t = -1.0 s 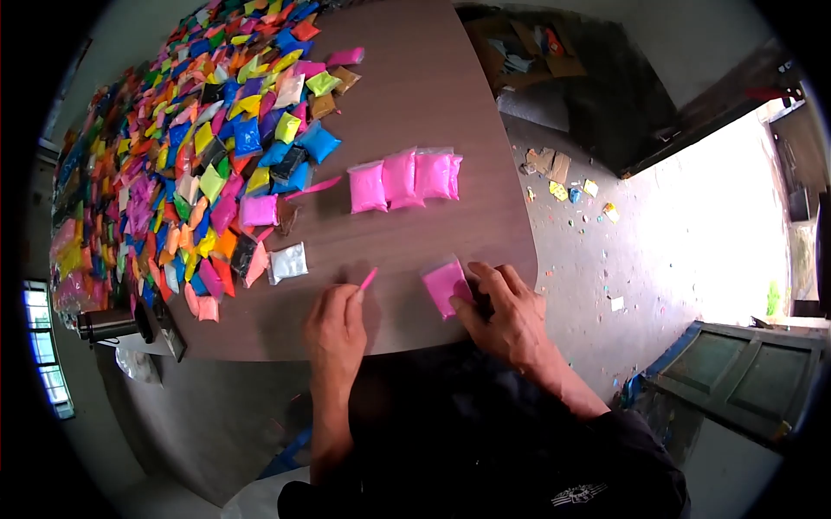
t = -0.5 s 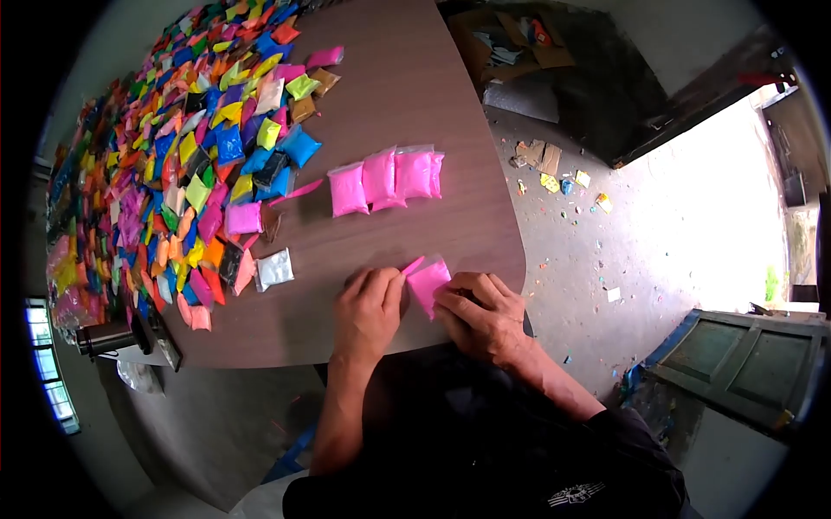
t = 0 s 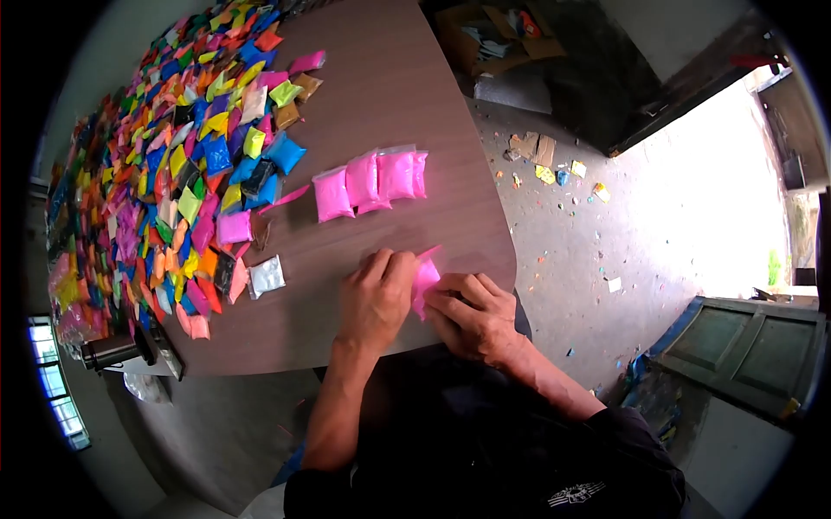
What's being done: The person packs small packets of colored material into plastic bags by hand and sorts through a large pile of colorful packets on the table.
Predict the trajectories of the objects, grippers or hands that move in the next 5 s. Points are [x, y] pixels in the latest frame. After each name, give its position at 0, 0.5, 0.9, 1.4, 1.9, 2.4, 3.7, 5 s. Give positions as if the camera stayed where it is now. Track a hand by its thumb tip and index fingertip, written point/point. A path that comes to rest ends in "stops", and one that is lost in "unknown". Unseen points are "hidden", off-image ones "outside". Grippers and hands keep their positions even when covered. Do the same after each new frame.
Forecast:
small pink packet in clear plastic: [425, 283] [424, 285] [422, 284] [421, 285] [418, 287] [422, 277] [425, 278] [371, 267]
pink plastic knife tool: [425, 256] [418, 258] [410, 266] [397, 288] [385, 295] [409, 294] [393, 301] [316, 296]
left hand: [407, 266]/[408, 270] [408, 268]/[404, 270] [400, 279]/[397, 282] [388, 298]/[381, 300] [377, 309]/[369, 310] [398, 305]/[390, 308] [379, 315]/[376, 316] [309, 311]/[304, 308]
right hand: [438, 309]/[433, 299] [438, 309]/[435, 298] [439, 309]/[436, 300] [436, 306]/[434, 298] [432, 312]/[425, 294] [435, 305]/[429, 286] [436, 306]/[433, 289] [387, 293]/[368, 264]

